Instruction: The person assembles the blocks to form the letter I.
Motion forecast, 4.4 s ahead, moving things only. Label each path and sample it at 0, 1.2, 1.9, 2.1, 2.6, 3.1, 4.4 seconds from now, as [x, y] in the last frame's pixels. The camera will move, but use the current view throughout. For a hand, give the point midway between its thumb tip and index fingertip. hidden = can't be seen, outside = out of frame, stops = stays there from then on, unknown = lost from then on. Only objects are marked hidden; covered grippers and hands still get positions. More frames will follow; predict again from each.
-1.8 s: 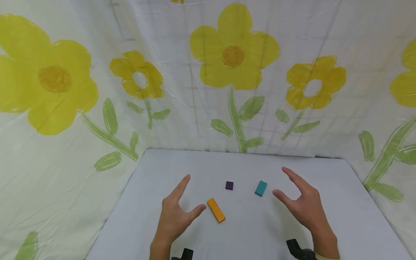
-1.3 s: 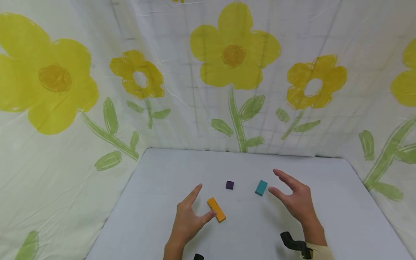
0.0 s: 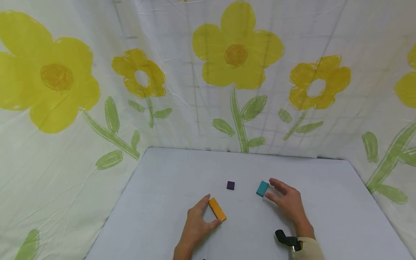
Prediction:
long orange block: [218, 209] [218, 209] [218, 209] [218, 209] [218, 209] [220, 203] [231, 204]
teal block: [262, 188] [262, 188] [263, 189] [264, 190] [266, 190] [267, 193] [252, 217]
left hand: [213, 208] [214, 209] [214, 209] [214, 209] [213, 208] [216, 203] [228, 204]
right hand: [265, 187] [263, 188] [264, 188] [265, 189] [267, 190] [267, 192] [251, 215]

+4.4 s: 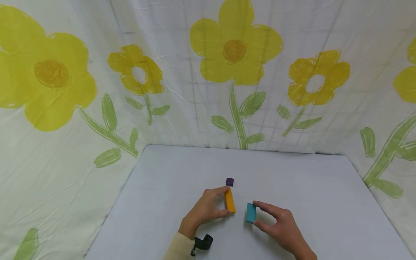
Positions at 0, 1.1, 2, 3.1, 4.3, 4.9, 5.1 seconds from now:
teal block: [251, 213] [235, 232] [233, 230] [231, 222] stops
right hand: [250, 211] [232, 231] [231, 235] [229, 226] [229, 226] [242, 207] [246, 197]

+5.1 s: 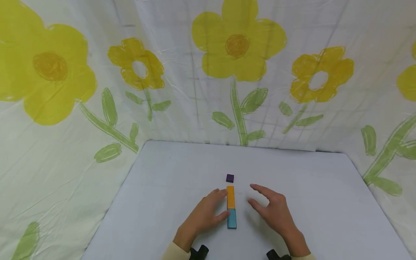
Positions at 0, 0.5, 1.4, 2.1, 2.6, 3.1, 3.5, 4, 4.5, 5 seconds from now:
left hand: [226, 202] [229, 211] stops
right hand: [247, 193] [240, 180] [229, 177] [228, 177] [229, 177] [225, 177] [227, 177] [228, 179] stops

